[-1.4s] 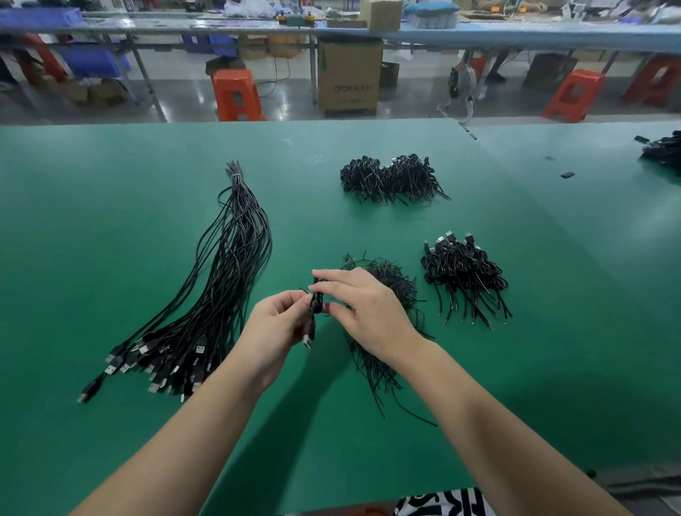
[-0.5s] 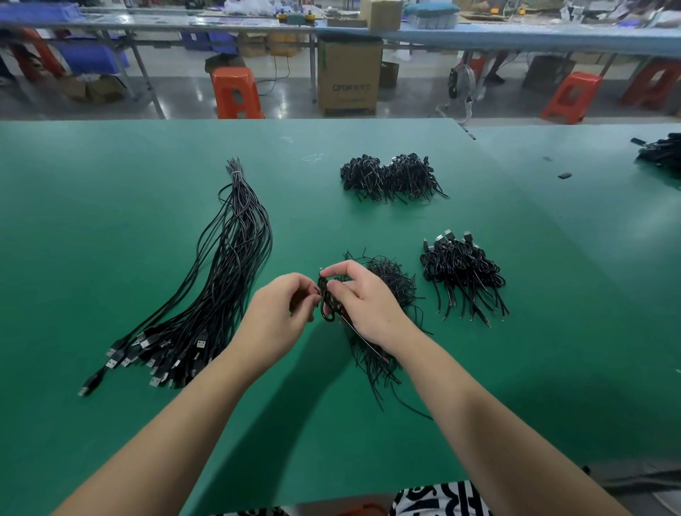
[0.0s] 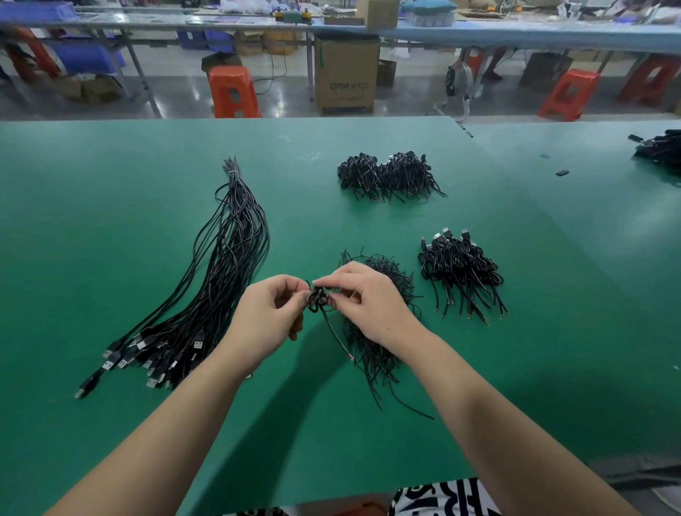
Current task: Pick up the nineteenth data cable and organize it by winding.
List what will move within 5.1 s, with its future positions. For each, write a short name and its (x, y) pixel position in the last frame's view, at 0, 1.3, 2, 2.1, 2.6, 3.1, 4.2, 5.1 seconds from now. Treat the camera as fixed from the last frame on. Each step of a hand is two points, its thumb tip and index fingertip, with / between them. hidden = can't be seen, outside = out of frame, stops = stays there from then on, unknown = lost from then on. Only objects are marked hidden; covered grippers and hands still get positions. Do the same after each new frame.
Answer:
black USB data cable: (318, 299) (321, 304) (324, 308) (325, 309) (327, 306) (329, 305) (475, 237) hidden
left hand: (302, 293)/(308, 301) (308, 304)/(306, 310) (297, 302)/(309, 300) (301, 301)/(311, 303) (313, 297)/(315, 295) (321, 302)/(296, 291) (292, 321)/(282, 303) (291, 325)/(282, 309)
right hand: (326, 296)/(315, 283) (334, 309)/(313, 290) (322, 281)/(336, 317) (319, 287)/(312, 320) (325, 295)/(317, 316) (327, 307)/(312, 303) (470, 234)/(475, 230) (464, 227)/(458, 231)

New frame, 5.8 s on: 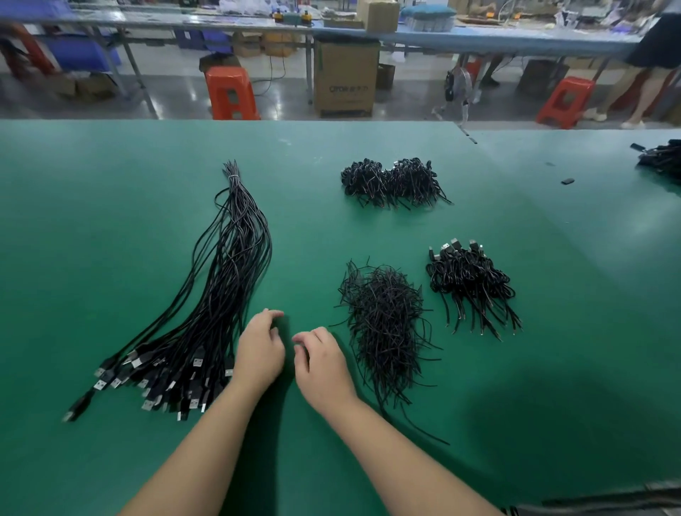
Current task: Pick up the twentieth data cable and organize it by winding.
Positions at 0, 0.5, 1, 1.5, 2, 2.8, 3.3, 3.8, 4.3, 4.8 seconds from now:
black USB data cable: hidden (242, 327) (245, 329) (254, 317) (254, 369) (273, 327) (330, 332) (349, 376) (330, 400) (336, 380)
left hand: (270, 330)/(280, 316) (230, 324)/(201, 297) (234, 327)/(201, 298) (233, 326)/(204, 297) (233, 327)/(205, 296) (233, 326)/(205, 297) (276, 335)/(284, 323) (325, 377)/(318, 353) (308, 244)/(336, 243) (277, 215)/(320, 227)
right hand: (299, 346)/(294, 342) (270, 364)/(282, 340) (247, 378)/(252, 363) (266, 379)/(269, 369) (266, 478)/(255, 494) (277, 280)/(281, 311) (362, 198)/(345, 207) (384, 200)/(360, 212) (305, 258)/(289, 280) (304, 298)/(316, 329)

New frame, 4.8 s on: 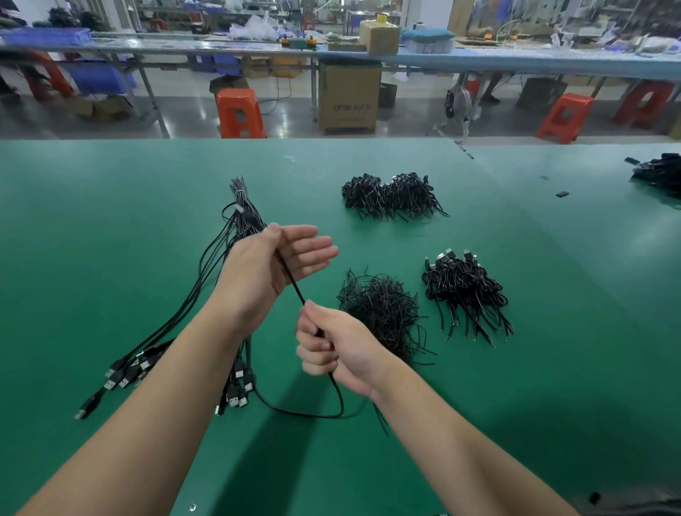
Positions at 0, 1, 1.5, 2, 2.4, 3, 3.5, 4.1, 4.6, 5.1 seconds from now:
black USB data cable: (332, 381) (300, 294) (312, 345) (313, 305) (294, 309) (288, 286) (285, 300) (299, 322) (308, 305) (303, 315)
left hand: (277, 225)/(316, 236) (281, 249)/(311, 254) (319, 322)/(320, 350) (306, 296)/(310, 310) (286, 244)/(303, 260) (278, 264)/(298, 266) (280, 252)/(297, 264) (322, 294)/(335, 321) (302, 286)/(291, 318) (305, 297)/(303, 311)
right hand: (301, 301)/(312, 330) (310, 302)/(319, 328) (331, 307)/(336, 326) (318, 311)/(322, 333) (307, 304)/(316, 327) (308, 278)/(312, 299) (281, 317)/(283, 295) (293, 344)/(308, 331) (307, 317)/(311, 309) (293, 326)/(296, 321)

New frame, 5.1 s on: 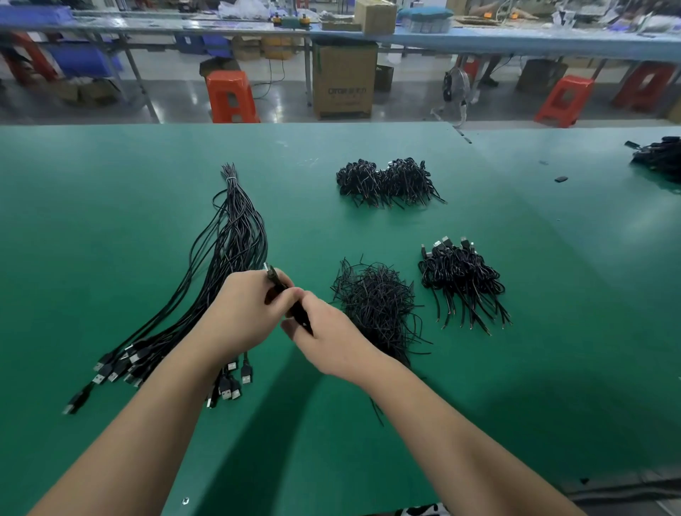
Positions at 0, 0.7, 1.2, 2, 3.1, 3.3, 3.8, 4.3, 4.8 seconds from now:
black USB data cable: (295, 306) (360, 267) (368, 269) (326, 293) (315, 299) (322, 313) (315, 303) (316, 313) (320, 311)
black twist tie: hidden (326, 303) (336, 306) (302, 322) (314, 310) (317, 305) (325, 290) (323, 306) (320, 308)
left hand: (297, 288)/(295, 302) (314, 306)/(316, 303) (333, 301)/(328, 306) (288, 327)/(290, 332) (297, 315)/(300, 315) (299, 305)/(316, 312) (316, 288)/(322, 293) (322, 300)/(317, 297) (313, 302)/(318, 309)
right hand: (285, 317)/(288, 313) (358, 267)/(353, 292) (368, 273)/(364, 295) (328, 297)/(336, 322) (320, 302)/(328, 322) (318, 309)/(316, 328) (313, 301)/(323, 325) (318, 314)/(328, 323) (318, 308)/(336, 321)

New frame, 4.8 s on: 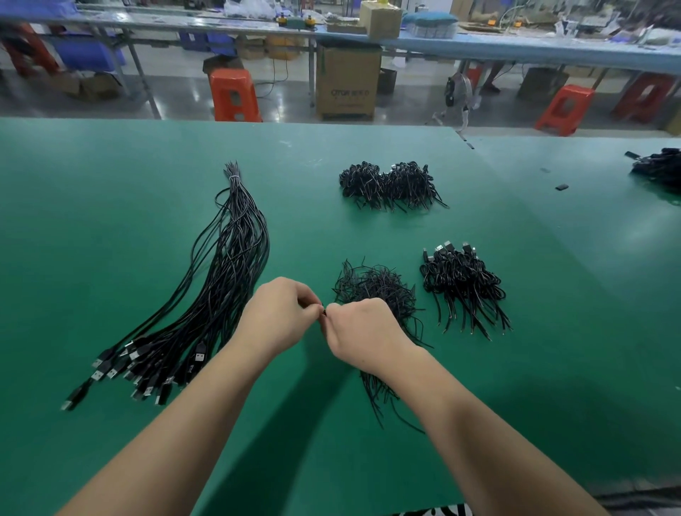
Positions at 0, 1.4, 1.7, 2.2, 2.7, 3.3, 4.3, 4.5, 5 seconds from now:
black USB data cable: (323, 312) (338, 308) (327, 290) (337, 311) (323, 298) (320, 297) (317, 302) (328, 314) (327, 311)
black twist tie: (323, 310) (332, 299) (315, 288) (317, 292) (320, 296) (310, 294) (313, 298) (316, 300) (323, 303)
left hand: (317, 303)/(321, 311) (325, 302)/(321, 300) (311, 289)/(308, 298) (312, 305)/(315, 306) (314, 295)/(310, 303) (304, 294)/(302, 299) (299, 296)/(302, 301) (295, 308)/(310, 309) (306, 300)/(312, 303)
right hand: (321, 309)/(338, 322) (329, 298)/(323, 308) (322, 305)/(319, 277) (327, 291)/(322, 298) (321, 297)/(318, 297) (318, 306)/(310, 293) (316, 290)/(313, 302) (319, 290)/(316, 320) (319, 294)/(311, 317)

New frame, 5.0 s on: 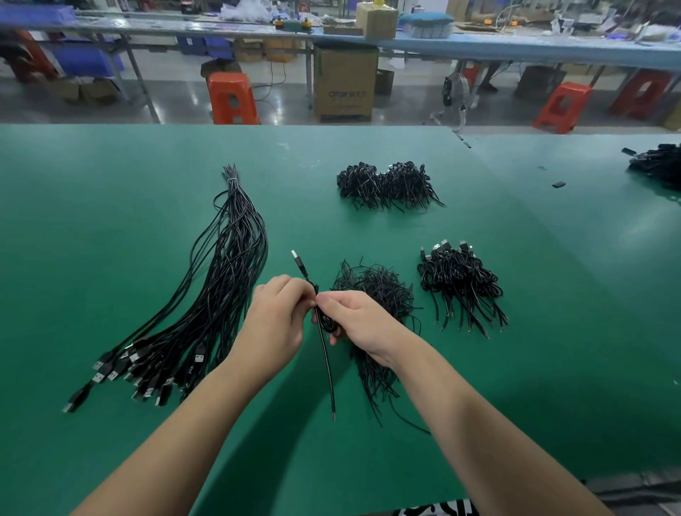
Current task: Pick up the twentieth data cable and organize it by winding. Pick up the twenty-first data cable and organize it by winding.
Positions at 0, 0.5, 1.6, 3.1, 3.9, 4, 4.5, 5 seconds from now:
black USB data cable: (323, 311) (330, 305) (444, 255) hidden hidden hidden hidden hidden
black USB data cable: hidden hidden hidden hidden (263, 288) (263, 288) (263, 296) (252, 301)
left hand: (303, 300)/(308, 303) (319, 301)/(309, 292) (266, 326)/(259, 307) (261, 329)/(257, 313) (252, 321)/(217, 290) stops
right hand: (316, 294)/(308, 317) (327, 297)/(309, 302) (435, 252)/(454, 262) (295, 332)/(292, 327) (265, 347)/(260, 323) (260, 361)/(252, 340) (277, 357)/(276, 339) (264, 349)/(243, 351)

